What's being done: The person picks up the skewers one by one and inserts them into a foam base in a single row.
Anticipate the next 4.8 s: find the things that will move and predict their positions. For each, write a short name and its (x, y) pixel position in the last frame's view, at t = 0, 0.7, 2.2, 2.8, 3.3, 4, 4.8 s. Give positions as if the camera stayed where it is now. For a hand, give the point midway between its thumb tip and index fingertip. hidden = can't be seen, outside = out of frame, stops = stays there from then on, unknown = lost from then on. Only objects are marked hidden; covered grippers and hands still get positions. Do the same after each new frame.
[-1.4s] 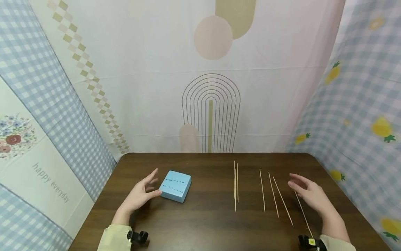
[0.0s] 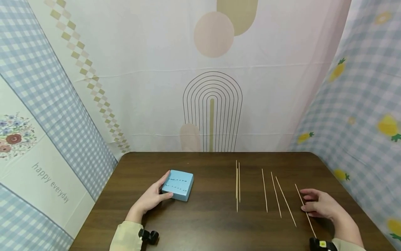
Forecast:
light blue foam block: (178, 185) (183, 187) (185, 186) stops
thin wooden skewer: (306, 211) (305, 210) (304, 209) (297, 188) (279, 164) (229, 154) (194, 162)
right hand: (302, 198) (301, 199) (306, 198) (294, 182) (276, 162) (229, 150) (189, 168)

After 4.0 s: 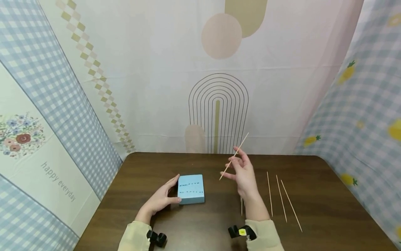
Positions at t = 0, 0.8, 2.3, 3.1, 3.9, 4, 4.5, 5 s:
thin wooden skewer: (234, 157) (197, 164) (182, 177) stops
right hand: (234, 153) (193, 170) (181, 182) (181, 186) (180, 187) (180, 187) (181, 187) (183, 189)

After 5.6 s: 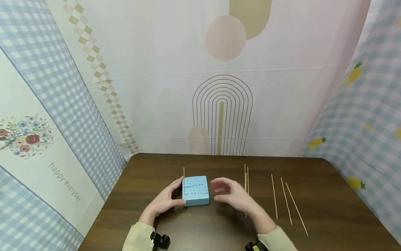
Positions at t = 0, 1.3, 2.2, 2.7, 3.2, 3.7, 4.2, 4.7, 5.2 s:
thin wooden skewer: (297, 209) (297, 209) (296, 207) (296, 207) (298, 206) (299, 205) (301, 202) (301, 195) (300, 188)
right hand: (214, 190) (294, 194) (295, 202) (295, 203) (296, 203) (298, 201) (298, 197) (299, 190) (300, 185)

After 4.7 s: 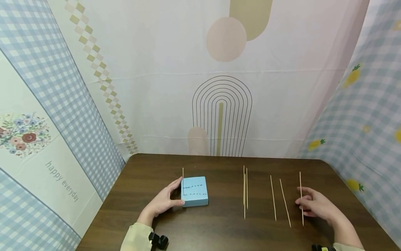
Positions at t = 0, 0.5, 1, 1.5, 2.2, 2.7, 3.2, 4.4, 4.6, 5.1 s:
thin wooden skewer: (301, 199) (300, 191) (300, 186) (298, 185) (287, 181) (265, 181) (245, 174) (203, 167) (197, 174) (193, 175)
right hand: (300, 193) (300, 188) (299, 185) (297, 185) (287, 183) (263, 182) (243, 179) (199, 176) (194, 179) (189, 183)

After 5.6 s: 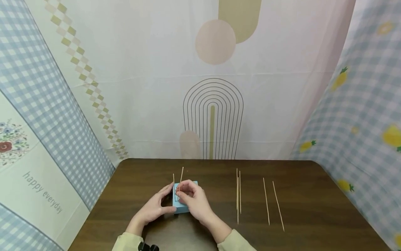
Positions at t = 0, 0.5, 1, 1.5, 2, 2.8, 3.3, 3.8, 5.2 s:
right hand: (178, 190) (178, 190) (179, 190) (178, 192) (178, 195) (178, 196) (178, 197) (178, 197) (193, 194)

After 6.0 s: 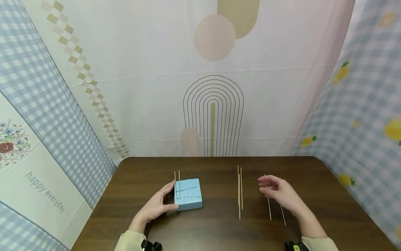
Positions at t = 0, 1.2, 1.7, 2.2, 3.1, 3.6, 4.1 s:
thin wooden skewer: (280, 202) (280, 202) (281, 202) (281, 202) (285, 194) (283, 190) (281, 185)
right hand: (259, 184) (279, 194) (279, 196) (280, 197) (282, 194) (281, 189) (279, 188)

